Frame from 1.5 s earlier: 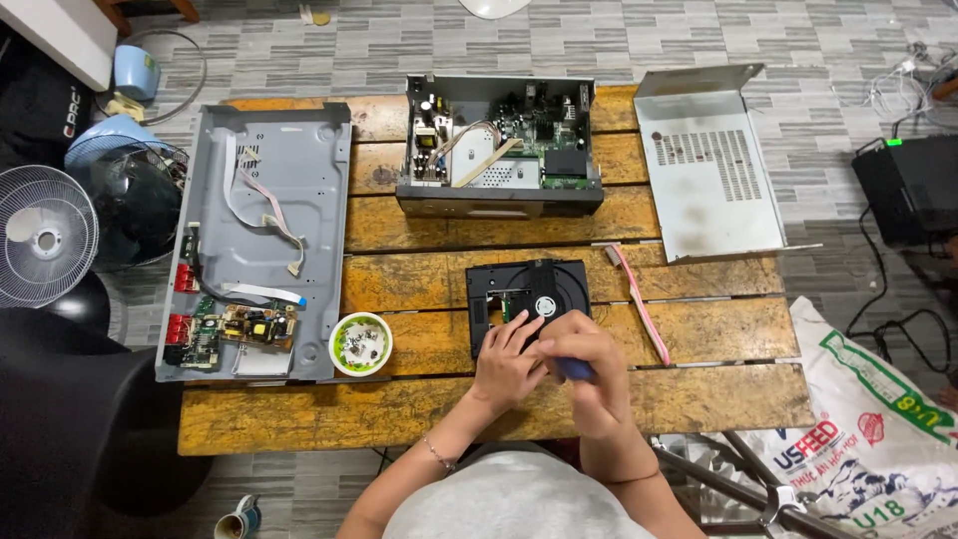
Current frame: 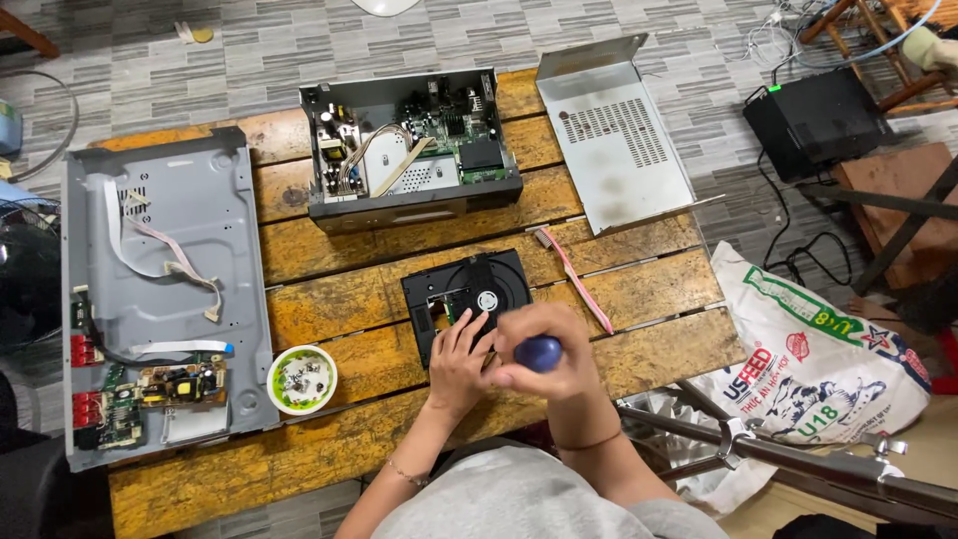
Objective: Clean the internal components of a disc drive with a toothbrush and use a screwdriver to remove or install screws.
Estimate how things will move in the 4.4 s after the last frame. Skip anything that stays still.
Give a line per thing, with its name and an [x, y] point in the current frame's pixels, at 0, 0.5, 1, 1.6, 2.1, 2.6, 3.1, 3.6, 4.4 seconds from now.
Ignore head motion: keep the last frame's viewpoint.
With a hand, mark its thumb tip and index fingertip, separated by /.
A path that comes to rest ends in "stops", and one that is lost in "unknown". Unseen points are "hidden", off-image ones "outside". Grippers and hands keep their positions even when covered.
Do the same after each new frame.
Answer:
blue-handled screwdriver: [534, 353] [555, 348] [537, 307] [551, 342] [552, 341] [566, 320] [566, 343] [606, 357] [778, 429]
right hand: [490, 382]/[506, 361] [553, 352]/[544, 334] [548, 322]/[537, 275] [545, 362]/[549, 328] [571, 352]/[552, 326] [595, 331]/[569, 287] [551, 361]/[576, 321] [574, 358]/[619, 347] [883, 466]/[850, 461]

